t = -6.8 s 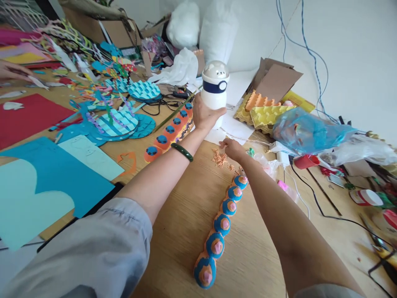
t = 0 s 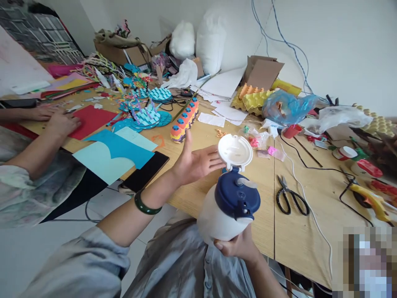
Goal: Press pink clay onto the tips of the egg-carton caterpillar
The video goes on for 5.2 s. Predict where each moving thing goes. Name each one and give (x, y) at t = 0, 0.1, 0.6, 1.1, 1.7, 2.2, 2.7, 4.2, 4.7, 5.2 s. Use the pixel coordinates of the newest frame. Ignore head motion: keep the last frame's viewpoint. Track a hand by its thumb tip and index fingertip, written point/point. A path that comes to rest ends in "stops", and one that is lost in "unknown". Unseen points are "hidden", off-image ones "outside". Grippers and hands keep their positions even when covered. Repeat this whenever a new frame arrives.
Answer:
white water bottle with navy band: (226, 210) (221, 208) (212, 204) (209, 199) (269, 131) (237, 103) (217, 103) (212, 106) stops
left hand: (187, 131)/(233, 146) (195, 123)/(234, 135) (189, 111)/(243, 138) (192, 184)/(244, 149) (195, 131)/(208, 140) (207, 139)/(217, 150) (210, 140)/(219, 151) (209, 140)/(217, 151) (193, 181)/(198, 175) (151, 179)/(137, 166)
right hand: (210, 243)/(218, 196) (209, 241)/(217, 194) (206, 230)/(209, 195) (202, 222)/(206, 193) (246, 150)/(256, 143) (223, 115)/(240, 107) (208, 115)/(221, 107) (254, 161)/(252, 158) (249, 173)/(247, 170) (248, 173)/(245, 169)

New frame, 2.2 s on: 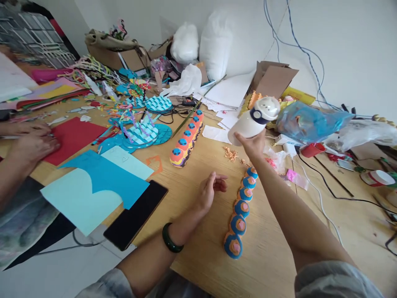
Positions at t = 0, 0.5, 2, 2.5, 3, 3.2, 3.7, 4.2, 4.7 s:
white water bottle with navy band: (252, 122) (225, 117) (218, 120) stops
black smartphone: (136, 214) (136, 214) (136, 214) (136, 214) (139, 207) (140, 210) (153, 213) stops
left hand: (216, 169)/(226, 180) (218, 169)/(229, 180) (217, 168)/(226, 181) (198, 244)/(204, 227) (142, 220)/(124, 201) (146, 222)/(127, 201) (159, 222)/(140, 200) (162, 219)/(142, 197) (162, 218)/(144, 196)
right hand: (233, 134)/(253, 124) (213, 130)/(229, 121) (276, 200)/(273, 193) (268, 212)/(264, 206) (266, 211)/(261, 205) (265, 211)/(260, 205) stops

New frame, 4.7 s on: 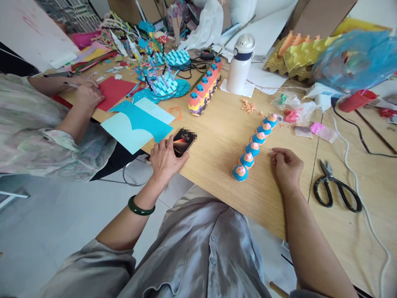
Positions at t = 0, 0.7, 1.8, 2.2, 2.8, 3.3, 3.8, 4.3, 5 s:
blue and orange egg-carton caterpillar with pink tips: (254, 147) (254, 147) (253, 153) (260, 163) (268, 172) (268, 178) (268, 179) (269, 185) (268, 183)
left hand: (185, 152)/(171, 135) (184, 150)/(168, 136) (275, 128)/(262, 124) (270, 129)/(265, 135) (277, 135)/(270, 142) (274, 125)/(278, 139) (281, 131)/(280, 136) (285, 138)/(278, 138) (279, 133)/(279, 137)
right hand: (276, 154)/(272, 150) (276, 156)/(269, 152) (275, 153)/(274, 144) (276, 154)/(273, 144) (286, 140)/(278, 141) (285, 142)/(280, 148) stops

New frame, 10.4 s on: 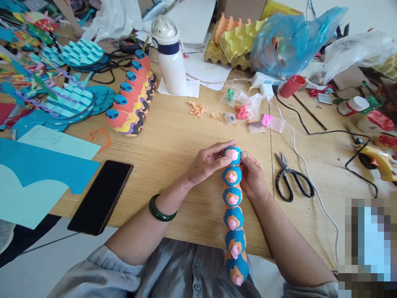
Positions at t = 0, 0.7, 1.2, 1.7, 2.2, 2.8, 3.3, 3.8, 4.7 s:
blue and orange egg-carton caterpillar with pink tips: (233, 210) (240, 211) (242, 210) (249, 211) (247, 209) (243, 207) (240, 209) (244, 210) (248, 213)
right hand: (241, 151)/(238, 161) (242, 151)/(237, 156) (240, 151)/(237, 159) (238, 147)/(238, 159) (240, 147)/(236, 156) (241, 148)/(234, 154) (241, 151)/(239, 163) (244, 150)/(236, 157) (245, 151)/(240, 158)

